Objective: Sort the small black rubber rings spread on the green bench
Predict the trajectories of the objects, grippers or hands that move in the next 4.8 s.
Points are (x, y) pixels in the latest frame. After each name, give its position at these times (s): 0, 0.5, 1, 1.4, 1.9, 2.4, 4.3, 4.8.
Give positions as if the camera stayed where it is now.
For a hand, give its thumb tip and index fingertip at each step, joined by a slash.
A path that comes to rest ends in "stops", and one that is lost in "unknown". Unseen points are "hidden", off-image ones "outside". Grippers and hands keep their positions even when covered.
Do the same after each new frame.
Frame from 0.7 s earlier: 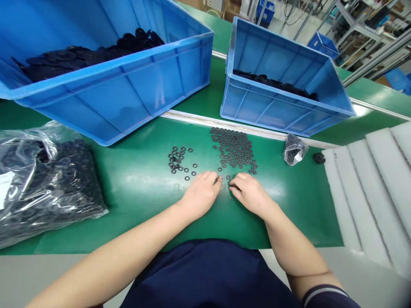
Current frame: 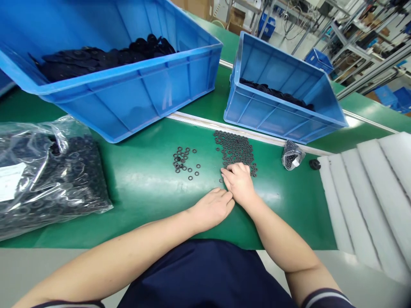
left hand: (231, 202)/(229, 205) (221, 196)/(219, 200) (217, 193)/(215, 195) (199, 173)/(197, 175) (198, 173)/(195, 177) (203, 174)/(201, 178) (203, 169)/(187, 143) (206, 171)/(188, 145)
right hand: (223, 173)/(220, 171) (223, 178)/(220, 171) (222, 179)/(222, 175) (220, 182)/(220, 177) (226, 177)/(225, 175) (228, 172)/(239, 157) unknown

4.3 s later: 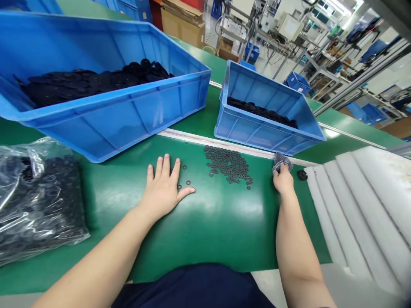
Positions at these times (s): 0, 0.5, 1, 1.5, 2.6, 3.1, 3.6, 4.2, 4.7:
left hand: (195, 186)/(179, 160) (197, 188)/(180, 163) (204, 198)/(190, 168) (216, 216)/(210, 182) (215, 212)/(204, 175) (192, 189)/(179, 163) (193, 195)/(192, 197) (191, 200)/(190, 202) (201, 198)/(201, 201)

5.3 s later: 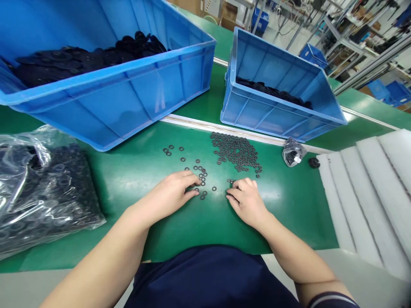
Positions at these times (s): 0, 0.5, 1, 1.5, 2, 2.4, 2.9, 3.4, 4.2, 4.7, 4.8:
small stack of black rubber rings: hidden hidden hidden hidden hidden hidden hidden (221, 189) (218, 190) (237, 177) (239, 177)
left hand: (200, 190)/(201, 188) (204, 186)/(204, 190) (216, 178)/(214, 179) (196, 164)/(199, 161) (192, 160)/(192, 162) (199, 168)/(202, 165) (207, 172)/(207, 173) (218, 186)/(216, 182) (219, 192)/(215, 187) (209, 195)/(209, 196) (213, 192)/(211, 193)
right hand: (228, 194)/(226, 194) (213, 190)/(213, 190) (214, 191)/(215, 193) (226, 185)/(226, 183) (231, 182)/(228, 181) (226, 191)/(221, 190) (220, 200)/(219, 198) (224, 194)/(221, 190) (221, 196)/(215, 190) (242, 174)/(239, 178) (242, 174)/(240, 178)

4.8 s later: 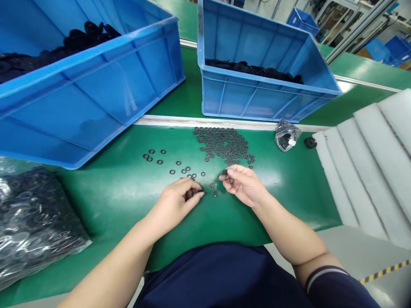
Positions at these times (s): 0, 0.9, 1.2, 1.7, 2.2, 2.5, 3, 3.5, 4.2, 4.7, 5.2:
small stack of black rubber rings: (225, 173) (223, 176) (220, 177) (220, 178) (211, 189) (210, 190) (211, 191) (209, 189) (208, 191) (209, 187) (212, 187)
small black rubber ring: (198, 192) (186, 179) (188, 179) (201, 191) (206, 190) (206, 192) hidden hidden hidden hidden hidden
left hand: (201, 193)/(200, 194) (186, 178)/(189, 178) (189, 179)/(190, 179) (201, 192)/(205, 191) (210, 191)/(207, 195) (210, 191)/(207, 192) (213, 194)/(209, 196) (211, 192)/(205, 189) (208, 192)/(209, 192) (210, 192)/(207, 194) (210, 195)/(211, 199)
right hand: (227, 170)/(227, 173) (223, 175)/(222, 173) (221, 181)/(219, 174) (219, 182)/(218, 178) (212, 193)/(210, 190) (212, 193)/(209, 191) (214, 191)/(208, 193) (213, 191)/(205, 190) (210, 194)/(209, 192) (213, 193)/(208, 193) (217, 194)/(213, 197)

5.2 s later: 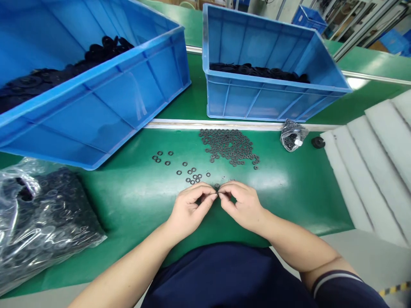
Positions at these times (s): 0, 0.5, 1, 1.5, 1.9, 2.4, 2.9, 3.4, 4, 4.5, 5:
left hand: (215, 195)/(216, 199) (216, 193)/(214, 197) (211, 188)/(207, 195) (212, 197)/(215, 195) (232, 206)/(235, 206) (205, 183)/(209, 182) (204, 184)/(207, 182) (199, 179)/(201, 180) (181, 167)/(182, 167) (168, 161)/(169, 161) (187, 178)/(187, 178)
right hand: (222, 194)/(218, 197) (223, 194)/(221, 194) (230, 186)/(230, 188) (320, 142)/(329, 133) (245, 167)/(244, 168) (241, 175)/(240, 174) (262, 151)/(259, 149) (250, 146)/(249, 148) (263, 143)/(260, 142) (256, 170)/(255, 170) (237, 190)/(236, 192)

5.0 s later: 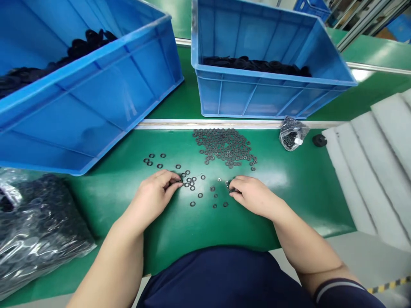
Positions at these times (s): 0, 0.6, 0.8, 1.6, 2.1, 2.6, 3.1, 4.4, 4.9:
left hand: (180, 182)/(180, 182) (201, 199)/(202, 197) (216, 212)/(218, 209) (189, 193)/(190, 193) (202, 197)/(201, 196) (199, 195)/(201, 198) (199, 193)/(199, 198) (207, 194)/(214, 192) (217, 175)/(213, 173)
right hand: (233, 193)/(232, 195) (230, 205)/(227, 208) (227, 206)/(227, 206) (235, 188)/(233, 186) (232, 185)/(231, 186) (213, 179)/(213, 179) (202, 178)/(203, 179) (229, 208)/(229, 209) (226, 186)/(225, 180)

